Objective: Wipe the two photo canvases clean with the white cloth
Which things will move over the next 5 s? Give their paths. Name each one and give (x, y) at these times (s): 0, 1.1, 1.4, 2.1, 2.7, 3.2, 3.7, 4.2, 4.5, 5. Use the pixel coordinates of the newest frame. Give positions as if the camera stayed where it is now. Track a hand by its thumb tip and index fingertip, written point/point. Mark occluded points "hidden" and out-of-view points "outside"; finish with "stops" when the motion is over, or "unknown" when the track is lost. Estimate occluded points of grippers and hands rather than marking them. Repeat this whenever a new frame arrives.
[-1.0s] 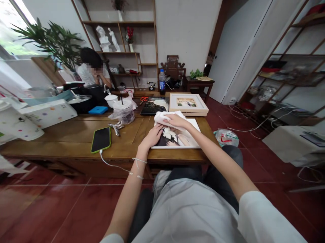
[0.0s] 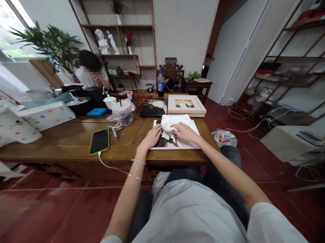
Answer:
white cloth: (177, 125) (179, 129) (196, 129) (178, 133) (199, 134) (179, 140) (205, 137) (193, 140) (187, 124) (187, 129)
right hand: (175, 131)/(169, 131) (174, 139)/(168, 136) (193, 136)/(187, 132) (173, 146)/(166, 143) (194, 141)/(188, 141) (174, 155)/(167, 152) (203, 147)/(196, 148) (194, 153)/(187, 151) (186, 128)/(181, 127) (187, 136)/(183, 137)

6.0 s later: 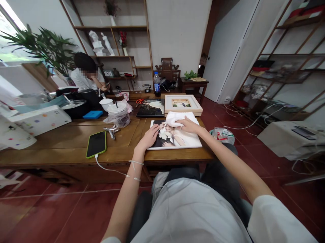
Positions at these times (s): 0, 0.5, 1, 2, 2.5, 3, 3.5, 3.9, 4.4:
white cloth: (180, 119) (187, 143) (178, 121) (175, 124) (175, 131) (176, 127) (163, 119) (187, 121) (188, 123)
right hand: (180, 127)/(172, 125) (198, 159)/(181, 159) (177, 128)/(170, 127) (175, 133)/(167, 133) (176, 145)/(166, 143) (176, 137)/(167, 135) (158, 122)/(154, 123) (189, 123)/(182, 119) (189, 130)/(181, 127)

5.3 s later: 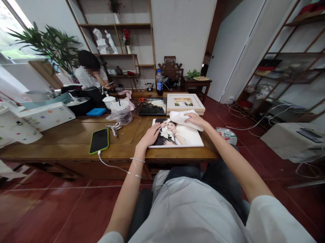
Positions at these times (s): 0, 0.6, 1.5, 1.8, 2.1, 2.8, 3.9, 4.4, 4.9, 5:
white cloth: (184, 118) (192, 142) (184, 124) (185, 136) (178, 122) (181, 142) (192, 122) (173, 135) (189, 132) (191, 126)
right hand: (186, 122)/(181, 120) (203, 155)/(192, 156) (188, 130)/(182, 129) (192, 147)/(182, 150) (182, 129)/(174, 130) (184, 157)/(170, 156) (193, 129)/(184, 126) (166, 150)/(159, 144) (196, 143)/(185, 141) (195, 134)/(185, 132)

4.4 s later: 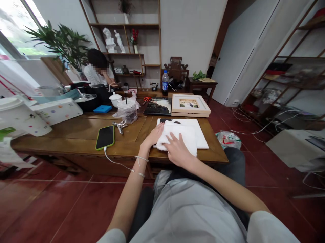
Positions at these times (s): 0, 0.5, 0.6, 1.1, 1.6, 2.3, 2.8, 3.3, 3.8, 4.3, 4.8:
white cloth: (178, 136) (194, 133) (196, 127) (197, 134) (191, 125) (197, 141) (190, 120) (197, 144) (189, 122) (192, 138) (188, 122)
right hand: (170, 150)/(163, 144) (200, 145)/(189, 142) (200, 136)/(189, 133) (201, 147)/(189, 144) (193, 133)/(191, 133) (207, 156)/(193, 152) (194, 127)/(185, 123) (209, 162)/(194, 159) (195, 127)/(186, 124) (199, 151)/(186, 148) (191, 129)/(181, 127)

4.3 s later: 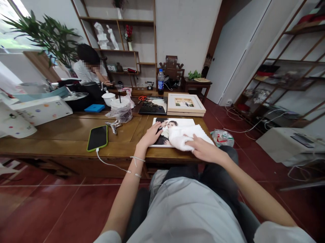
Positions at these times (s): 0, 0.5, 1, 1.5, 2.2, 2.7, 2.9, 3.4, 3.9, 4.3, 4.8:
white cloth: (188, 137) (184, 121) (183, 136) (182, 123) (185, 138) (166, 117) (169, 117) (191, 133) (185, 140) (192, 127) (189, 124)
right hand: (195, 150)/(182, 147) (187, 129)/(178, 127) (189, 149)/(176, 147) (184, 130)/(175, 130) (198, 150)/(187, 151) (165, 120)/(160, 119) (168, 120)/(163, 119) (188, 138)/(180, 136) (181, 151)/(172, 145) (195, 135)/(187, 133) (195, 131)/(187, 128)

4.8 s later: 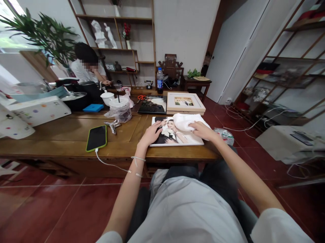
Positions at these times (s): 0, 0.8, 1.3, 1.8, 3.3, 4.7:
white cloth: (189, 123) (186, 120) (190, 142) (183, 123) (182, 127) (179, 138)
right hand: (195, 131)/(187, 128) (190, 127)/(181, 124) (200, 158)/(186, 159) (189, 130)/(180, 129) (185, 136)/(177, 136) (184, 150)/(173, 149)

